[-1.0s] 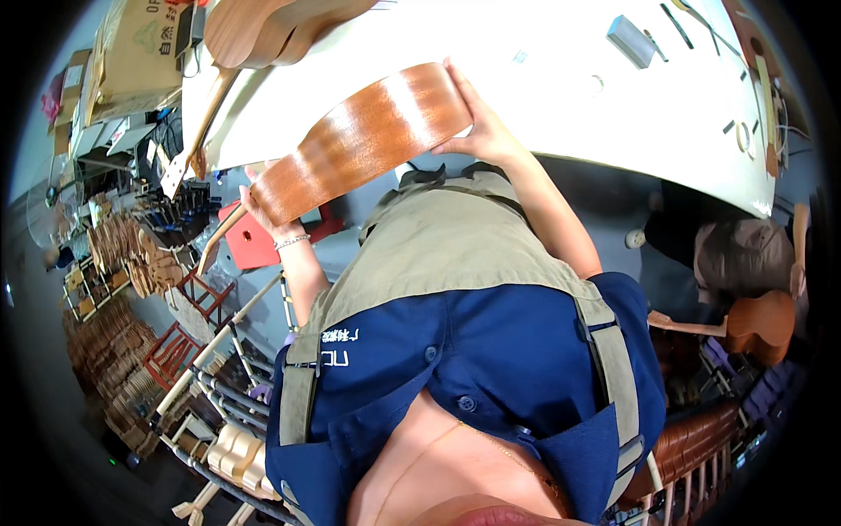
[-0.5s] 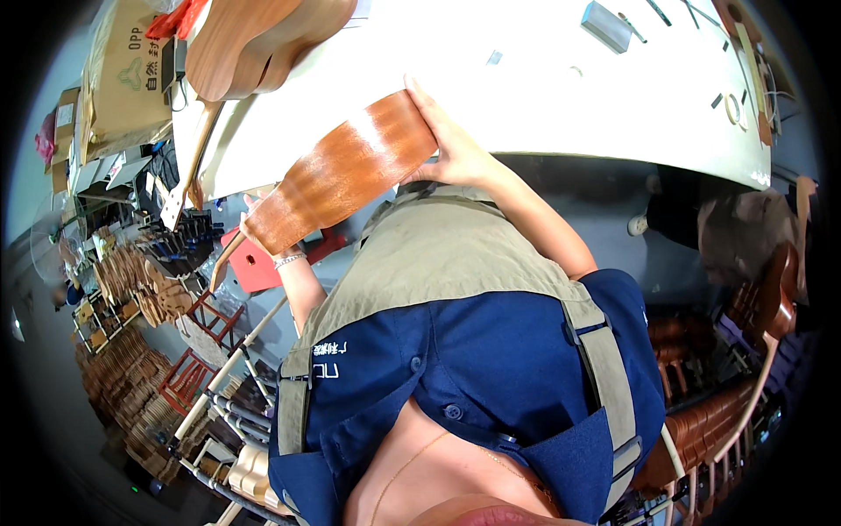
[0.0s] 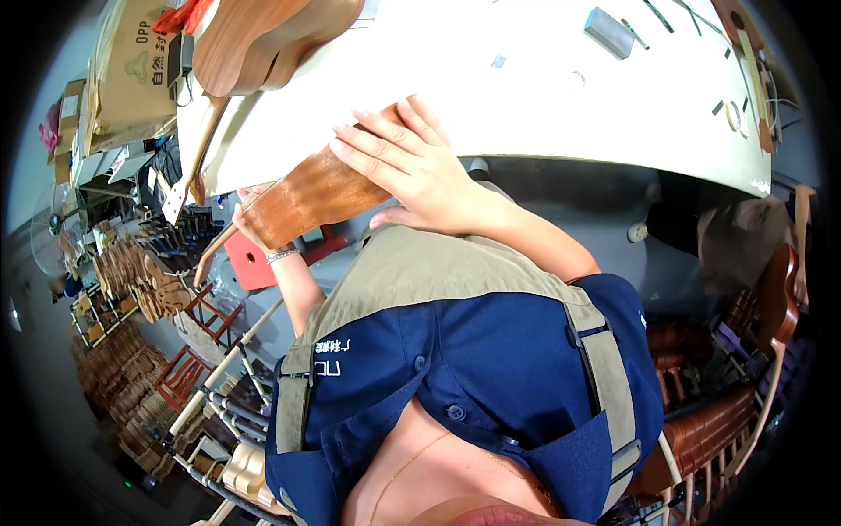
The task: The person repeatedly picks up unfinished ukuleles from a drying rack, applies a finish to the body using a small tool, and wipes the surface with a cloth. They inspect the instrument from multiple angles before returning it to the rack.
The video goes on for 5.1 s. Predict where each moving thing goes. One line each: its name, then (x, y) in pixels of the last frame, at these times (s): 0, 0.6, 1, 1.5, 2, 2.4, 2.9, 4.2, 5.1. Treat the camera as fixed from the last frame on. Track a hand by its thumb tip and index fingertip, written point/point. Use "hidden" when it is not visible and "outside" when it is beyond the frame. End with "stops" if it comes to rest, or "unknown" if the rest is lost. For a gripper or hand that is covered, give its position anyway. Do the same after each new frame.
wooden ukulele: (322, 184) (336, 182) (341, 177) (339, 165) (334, 144) (357, 121) (334, 119) (363, 135) (357, 127)
left hand: (243, 206)/(244, 189) (264, 209)/(269, 204) (243, 205)/(247, 187) (213, 197)/(215, 182) (204, 167)/(196, 151) (268, 132)/(222, 99) (206, 165)/(209, 139) (221, 162)/(225, 138) (210, 153)/(224, 139)
right hand: (385, 216)/(348, 133) (406, 180)/(416, 98) (414, 177)/(432, 81) (427, 172)/(456, 67) (455, 147)/(468, 54) (420, 161)/(443, 50) (513, 91)/(485, 82) (536, 107)/(493, 110) (528, 69)/(527, 72)

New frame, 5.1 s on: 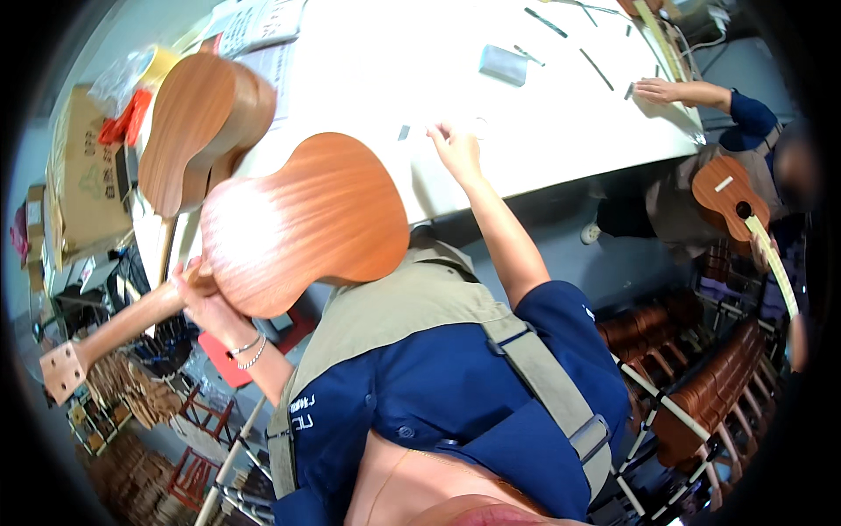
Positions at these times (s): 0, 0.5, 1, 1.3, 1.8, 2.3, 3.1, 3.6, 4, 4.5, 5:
wooden ukulele: (289, 230) (283, 240) (285, 251) (281, 254) (275, 253) (274, 255) (279, 256) (282, 258) (281, 256) (284, 258) (296, 241)
small pen-like scraping tool: (530, 55) (527, 53) (275, 218) (255, 233) (253, 236) (252, 234) (254, 241) (250, 242) (259, 240) (263, 239) (408, 84)
left hand: (172, 278)/(181, 261) (173, 271)/(184, 259) (185, 246)/(182, 241) (187, 244)/(187, 239) (188, 242)/(192, 237) (191, 241)/(192, 235) (194, 244)/(194, 238) (195, 245)/(194, 240) (195, 247)/(194, 240) (194, 247)/(192, 240) (187, 256)/(182, 254)
right hand: (430, 129)/(431, 131) (526, 56)/(534, 51) (285, 231)/(273, 213) (267, 245)/(259, 228) (272, 238)/(268, 227) (271, 233)/(267, 223) (278, 229)/(273, 225) (282, 227)/(273, 224) (283, 229)/(278, 225) (279, 235)/(281, 230) (409, 90)/(413, 87)

